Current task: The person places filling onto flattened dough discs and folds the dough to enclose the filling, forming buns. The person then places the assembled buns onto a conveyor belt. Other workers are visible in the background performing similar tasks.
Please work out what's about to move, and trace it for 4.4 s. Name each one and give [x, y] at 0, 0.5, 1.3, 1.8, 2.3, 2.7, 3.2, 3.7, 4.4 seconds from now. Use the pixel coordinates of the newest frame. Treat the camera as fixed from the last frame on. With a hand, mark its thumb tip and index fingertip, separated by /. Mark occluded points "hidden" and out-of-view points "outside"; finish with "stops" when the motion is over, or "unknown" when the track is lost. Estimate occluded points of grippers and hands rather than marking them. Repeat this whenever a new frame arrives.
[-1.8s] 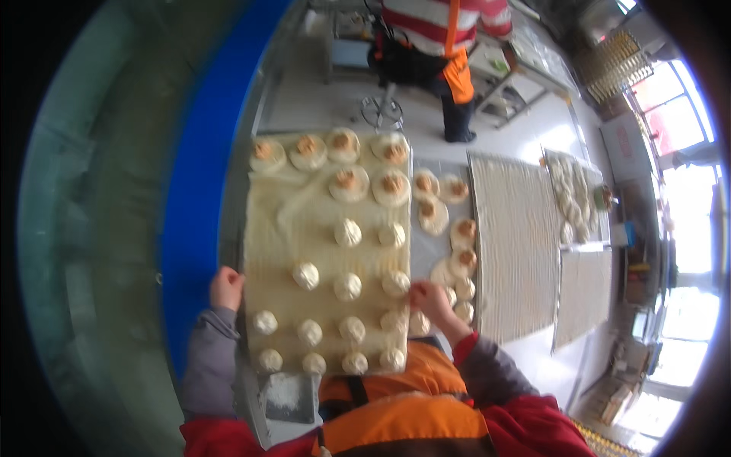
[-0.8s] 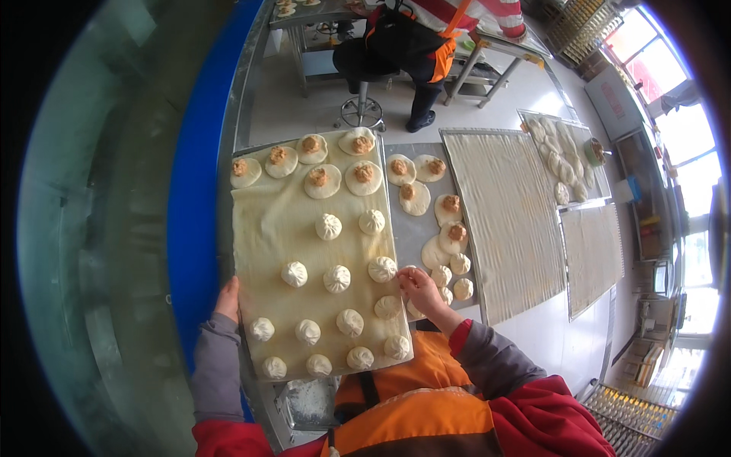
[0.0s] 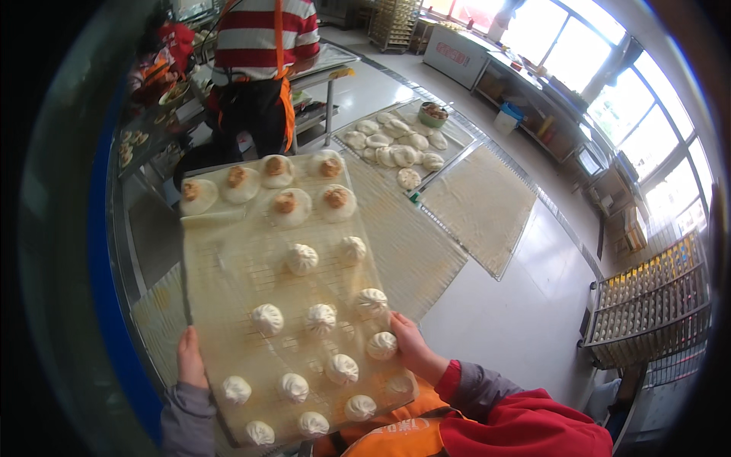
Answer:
cloth-lined wire tray of buns: [291, 303] [474, 224] [485, 211] [490, 208] [490, 201] stops
pleated bun: [316, 333] [316, 333] [316, 333] [316, 333] [316, 333] [313, 338] [308, 319] [472, 199] [474, 195]
pleated bun: [328, 314] [328, 314] [328, 314] [328, 314] [328, 314] [401, 258] [465, 205] [475, 174] [467, 172]
left hand: [188, 328]/[203, 325] [413, 221]/[414, 230] [448, 203]/[440, 210] [453, 233]/[451, 230] [324, 356]/[302, 351] [318, 346]/[306, 333] [309, 325]/[290, 318] [475, 208]/[472, 195] [339, 359]/[320, 351]
right hand: [385, 317]/[375, 314] [527, 263]/[521, 260] [527, 240]/[523, 239] [530, 239]/[527, 238] [424, 271]/[412, 266] [332, 332]/[315, 330] [463, 210]/[461, 198] [474, 179]/[470, 168] [399, 259]/[384, 255]

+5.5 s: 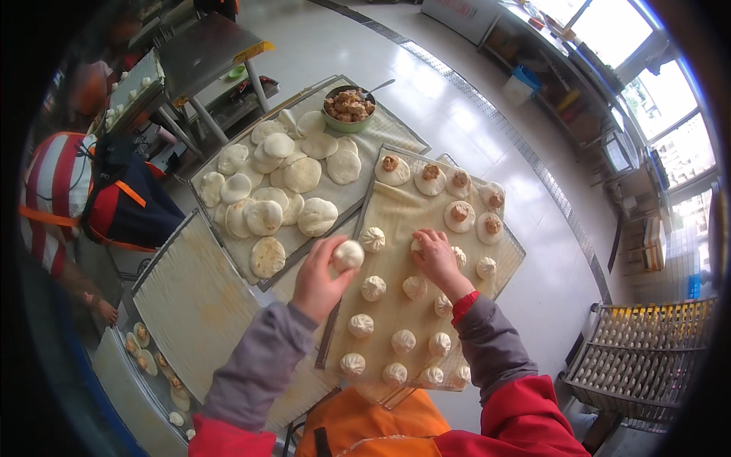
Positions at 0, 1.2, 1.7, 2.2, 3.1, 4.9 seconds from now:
pleated bun: [348, 255] [387, 208] stops
pleated bun: [198, 435] [198, 435] [198, 435] [203, 433] [210, 425] [203, 428]
pleated bun: [176, 419] [176, 419] [176, 419] [176, 419] [200, 414] [196, 414]
left hand: [353, 271]/[344, 241] [249, 352]/[249, 344] [213, 438]/[202, 439] [213, 431]/[196, 429] [224, 421]/[207, 417] [174, 388]/[168, 380]
right hand: [417, 252]/[418, 231] [412, 158]/[413, 154] [458, 162]/[452, 157] [197, 422]/[183, 415] [214, 415]/[200, 408] [317, 422]/[304, 410]

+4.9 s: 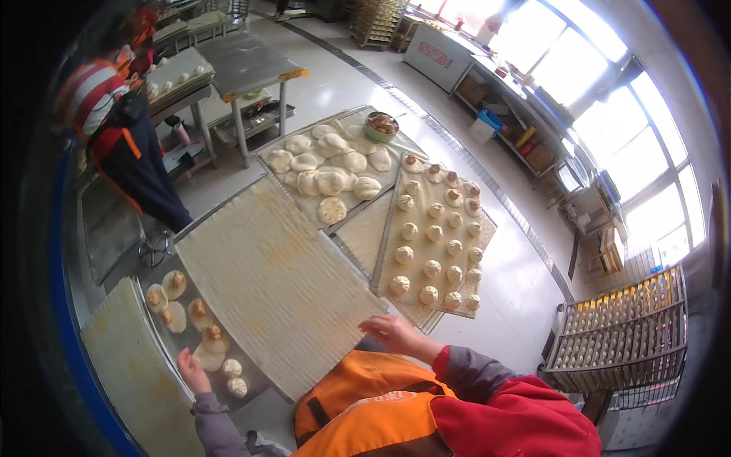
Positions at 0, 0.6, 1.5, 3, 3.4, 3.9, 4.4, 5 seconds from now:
dough wrapper with filling: [453, 197] [453, 197] [453, 197] [448, 199] [446, 234] [447, 287] [444, 300] [442, 304]
left hand: [191, 357]/[184, 348] [404, 227]/[400, 214] [429, 214]/[427, 200] [459, 231]/[454, 224] [443, 232]/[432, 227] [457, 286]/[438, 281] [448, 301]/[442, 298] [442, 306]/[442, 302]
right hand: [375, 342]/[365, 329] [452, 211]/[447, 202] [450, 182]/[447, 176] [442, 197]/[444, 188] [453, 235]/[441, 232] [446, 280]/[439, 280] [446, 294]/[441, 290] [444, 299]/[440, 296]

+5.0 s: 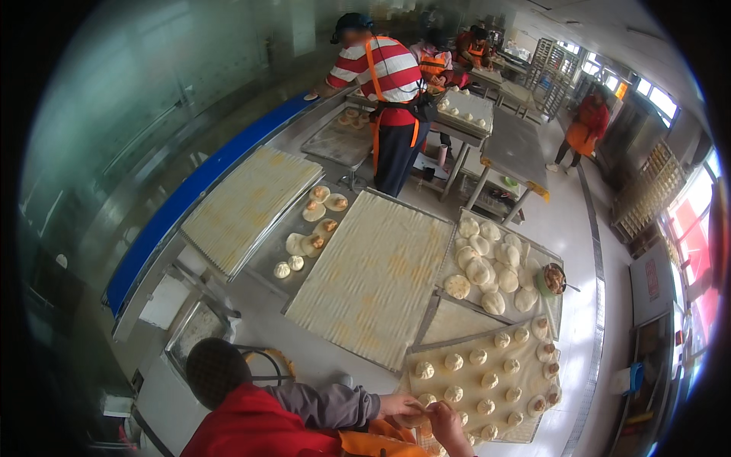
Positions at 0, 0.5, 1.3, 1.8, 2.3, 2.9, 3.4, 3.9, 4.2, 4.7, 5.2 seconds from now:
left hand: [420, 415]/[425, 416] [416, 420]/[426, 414] [419, 410]/[425, 409] [422, 406]/[426, 404] [420, 408]/[426, 404] [415, 404]/[427, 390] [411, 402]/[421, 393] [425, 390]/[425, 396] [427, 382]/[429, 395] [418, 388]/[420, 394] [433, 384]/[427, 411]
right hand: [428, 412]/[429, 408] [419, 416]/[421, 410] [424, 412]/[425, 408] [421, 413]/[422, 409] [423, 410]/[425, 402] [420, 405]/[422, 400] [416, 402]/[417, 396] [426, 401]/[429, 400] [427, 403]/[429, 399] [428, 401]/[427, 400] [429, 412]/[433, 407]

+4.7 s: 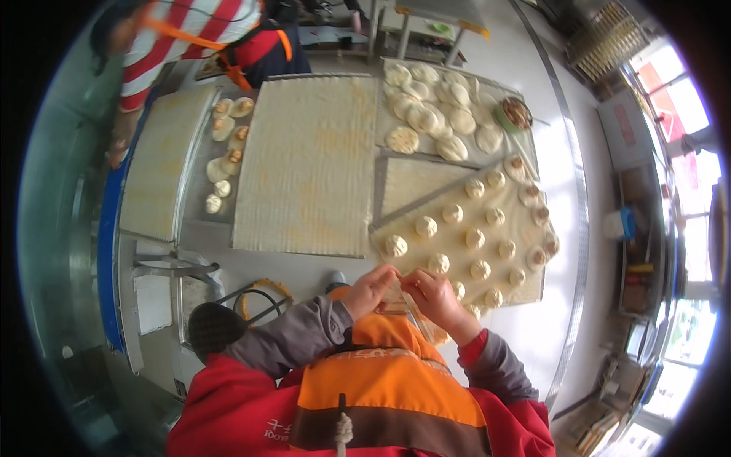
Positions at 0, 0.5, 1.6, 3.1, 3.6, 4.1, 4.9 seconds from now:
dough wrapper with filling: [396, 286] [404, 295] [514, 212] hidden hidden hidden hidden
dough disc with filling: hidden hidden hidden [109, 281] [114, 321] [121, 230] [122, 223]
plain dough disc: hidden hidden hidden [125, 187] [118, 254] [148, 234] hidden
plain dough disc: hidden hidden hidden [124, 213] [120, 259] [154, 239] hidden
dough disc with filling: hidden hidden hidden [122, 147] [122, 147] [122, 147] [112, 281]
left hand: [392, 272]/[399, 277] [407, 263]/[412, 297] [374, 268]/[381, 265] [114, 286]/[109, 279] [119, 327]/[116, 323] [121, 233]/[127, 226] [120, 286]/[111, 284]
right hand: [408, 286]/[407, 285] [414, 300]/[415, 294] [506, 216]/[512, 202] [124, 188]/[121, 178] [117, 252]/[114, 246] [146, 236]/[151, 229] [261, 114]/[273, 105]

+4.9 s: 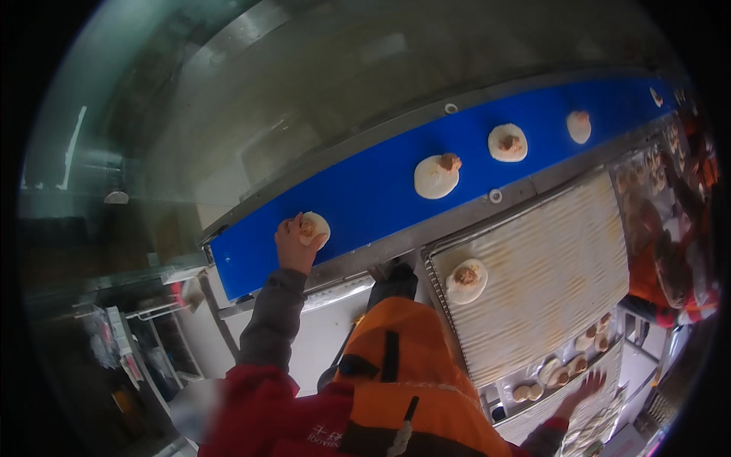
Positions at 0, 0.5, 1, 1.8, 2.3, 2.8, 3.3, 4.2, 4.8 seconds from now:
dough disc with filling: [312, 230] [260, 256] [223, 280] [527, 284] [513, 272] stops
dough disc with filling: [436, 176] [375, 212] [299, 245] [556, 237] [559, 244] stops
dough disc with filling: [507, 143] [507, 143] [507, 143] [507, 143] [249, 255] [199, 286] [262, 278] [578, 212] [580, 214]
dough disc with filling: [579, 126] [579, 126] [579, 126] [579, 126] [313, 242] [262, 309] [583, 248] [586, 265] [607, 203]
left hand: [311, 235]/[298, 214] [268, 273]/[255, 254] [222, 279]/[213, 267] [520, 282]/[522, 269] [244, 252]/[235, 249] [207, 279]/[205, 280] [237, 275]/[253, 271] [589, 233]/[592, 222] [554, 170]/[559, 165]
right hand: [597, 376]/[603, 373] [363, 199]/[364, 180] [302, 251]/[299, 239] [563, 230]/[563, 227] [306, 225]/[318, 210] [269, 313]/[273, 302] [592, 239]/[586, 234] [588, 258]/[583, 250] [612, 204]/[609, 196]

